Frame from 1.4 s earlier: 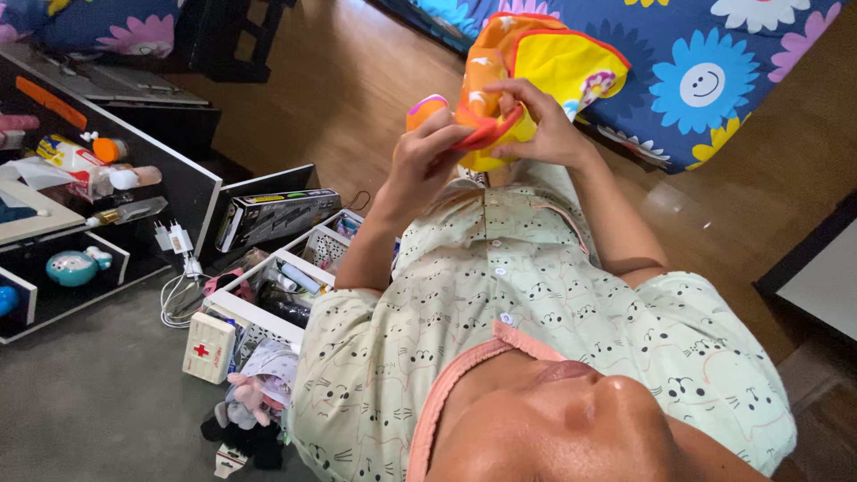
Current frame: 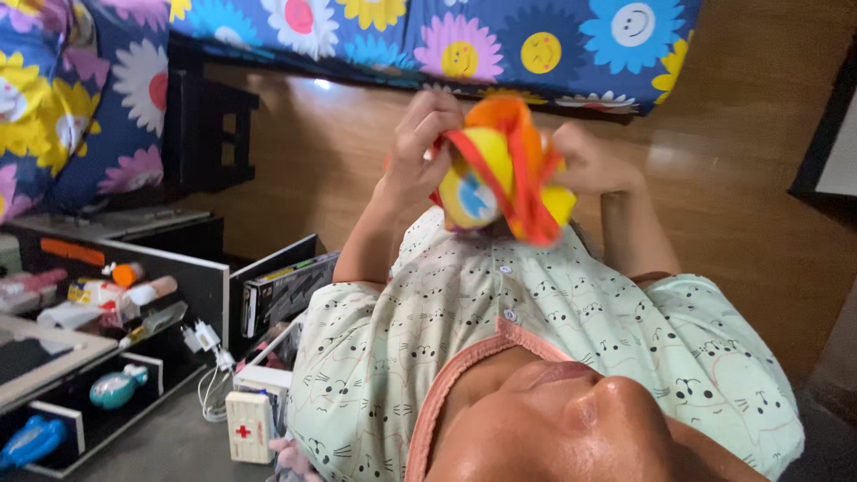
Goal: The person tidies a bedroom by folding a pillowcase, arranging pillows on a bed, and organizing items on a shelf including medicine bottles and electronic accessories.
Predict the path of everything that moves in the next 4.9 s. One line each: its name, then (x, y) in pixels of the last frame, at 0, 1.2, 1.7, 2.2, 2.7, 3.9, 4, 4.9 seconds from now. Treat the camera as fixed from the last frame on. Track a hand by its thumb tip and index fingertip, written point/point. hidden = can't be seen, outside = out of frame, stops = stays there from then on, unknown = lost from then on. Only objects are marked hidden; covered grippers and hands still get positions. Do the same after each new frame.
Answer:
yellow and orange cartoon blanket: (498, 171) (642, 184) (654, 183) (652, 167) (691, 150) (637, 134) (580, 135) (623, 185)
left hand: (445, 140)/(457, 127) (686, 214)/(707, 166) (669, 168)/(700, 151) (642, 180)/(645, 163) (551, 148)/(554, 125) (427, 36)/(403, 8) (407, 12)/outside (629, 113)/(677, 86)
right hand: (529, 187)/(527, 172) (706, 191)/(711, 187) (698, 190)/(707, 181) (747, 160)/(739, 150) outside (856, 174)/outside (781, 226)/(774, 221) (671, 170)/(664, 161)

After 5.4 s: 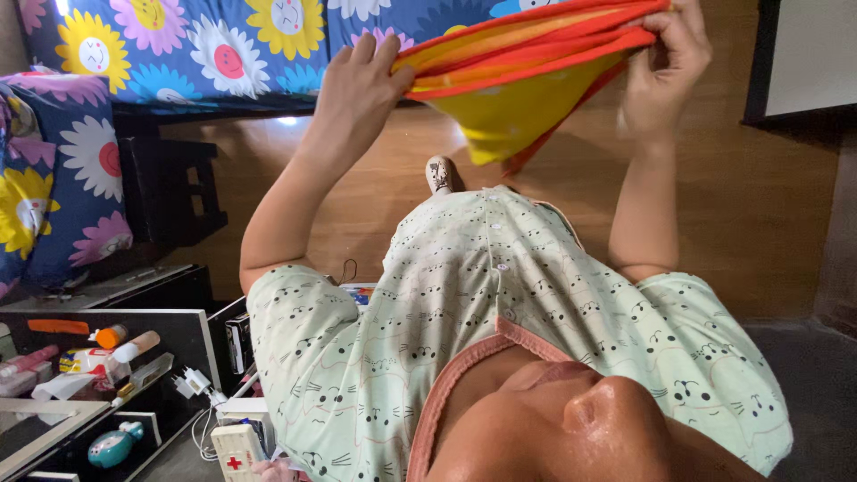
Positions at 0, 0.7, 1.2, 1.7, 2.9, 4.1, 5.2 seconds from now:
yellow and orange cartoon blanket: (522, 80) (540, 85) (512, 77) (509, 143) (489, 65) (438, 55) outside
left hand: (393, 91)/(398, 77) (469, 117)/(444, 95) (412, 78)/(394, 48) (489, 110)/(476, 24) outside (388, 1)/outside outside
right hand: (629, 28)/(630, 34) (639, 61)/(631, 63) (645, 27)/(644, 34) (543, 49)/(541, 53) (632, 14)/(619, 16) (541, 35)/(504, 34) outside

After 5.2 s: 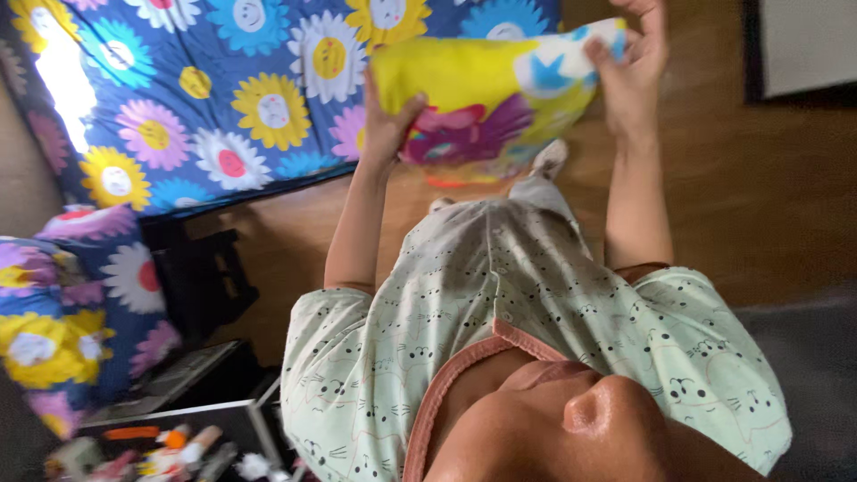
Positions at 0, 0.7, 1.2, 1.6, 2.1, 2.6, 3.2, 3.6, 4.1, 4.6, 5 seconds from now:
yellow and orange cartoon blanket: (489, 104) (517, 8) (507, 16) (512, 77) (504, 59) (495, 52) (572, 1) outside outside outside outside
left hand: (424, 99)/(380, 54) outside (478, 79)/(492, 55) (490, 117)/(486, 99) (486, 44)/(453, 31) (491, 56)/(460, 36) outside outside outside outside outside

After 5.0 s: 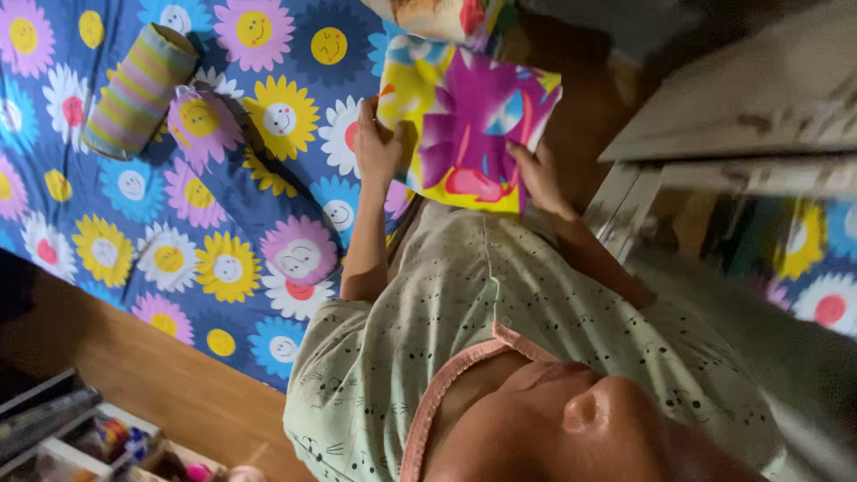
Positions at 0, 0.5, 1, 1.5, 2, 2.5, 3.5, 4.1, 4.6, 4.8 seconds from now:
yellow and orange cartoon blanket: (466, 127) (483, 17) outside outside outside outside hidden hidden hidden hidden
blue smiley-flower bedsheet: (161, 214) (161, 214) (161, 214) (161, 214) (161, 214) (161, 214) (161, 214) (161, 214) (350, 265) (350, 266)
left hand: (402, 125)/(384, 101) outside outside outside (454, 112)/(419, 132) (422, 292)/(397, 325) (276, 420)/(241, 440) (322, 361)/(302, 355) (342, 338)/(338, 331) (345, 340)/(343, 333)
right hand: (512, 147)/(511, 133) (511, 24)/outside outside outside (441, 88)/(389, 63) (410, 280)/(358, 281) (268, 393)/(225, 387) (328, 323)/(307, 322) (350, 310)/(346, 310) (356, 309)/(353, 310)

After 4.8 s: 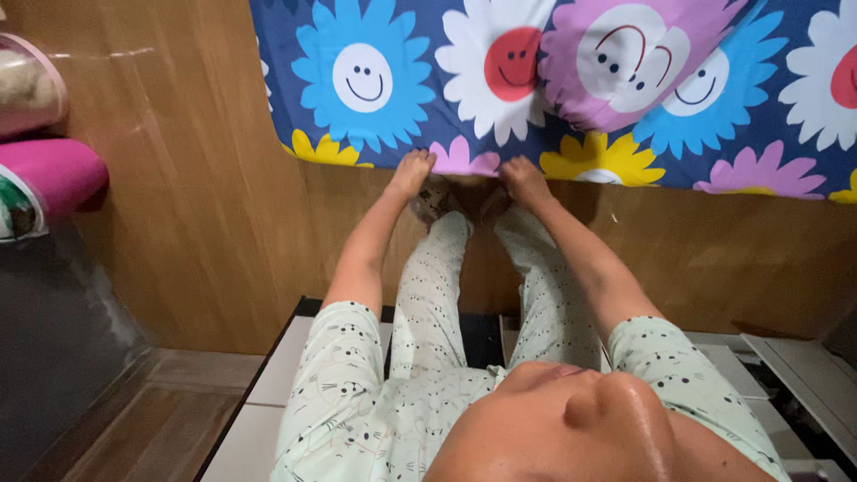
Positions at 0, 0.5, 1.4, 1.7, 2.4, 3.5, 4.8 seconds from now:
blue floral bolster: (636, 56) (636, 56) (622, 78) (437, 270) (36, 295) hidden hidden
blue smiley-flower bedsheet: (536, 100) (533, 96) outside stops
left hand: (426, 166)/(434, 156) (422, 178)/(436, 159) (532, 269)/(533, 231) outside outside unknown
right hand: (504, 174)/(503, 171) (506, 166)/(513, 156) (637, 218)/(669, 169) (441, 447)/(439, 414) outside unknown

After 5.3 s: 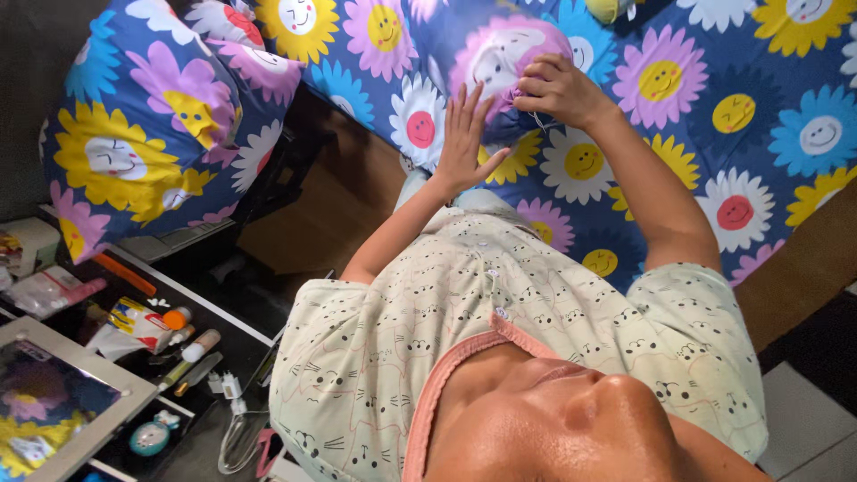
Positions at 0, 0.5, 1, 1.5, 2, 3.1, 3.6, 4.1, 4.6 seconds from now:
blue floral bolster: (498, 67) (546, 90) (536, 70) stops
blue floral pillow: (141, 134) (141, 134) (141, 134) (141, 134) (141, 134) (153, 120) (170, 68) outside outside
left hand: (509, 149)/(491, 93) (536, 138)/(534, 90) (510, 139)/(506, 94) (373, 147)/(335, 119) (201, 170)/(147, 154) (127, 187)/(96, 169) (74, 115)/(60, 101) (168, 2)/outside outside
right hand: (533, 105)/(519, 104) (610, 110)/(604, 108) (515, 148)/(534, 106) (398, 133)/(380, 86) (214, 155)/(169, 112) (126, 113)/(98, 107) (141, 35)/(124, 16) outside outside

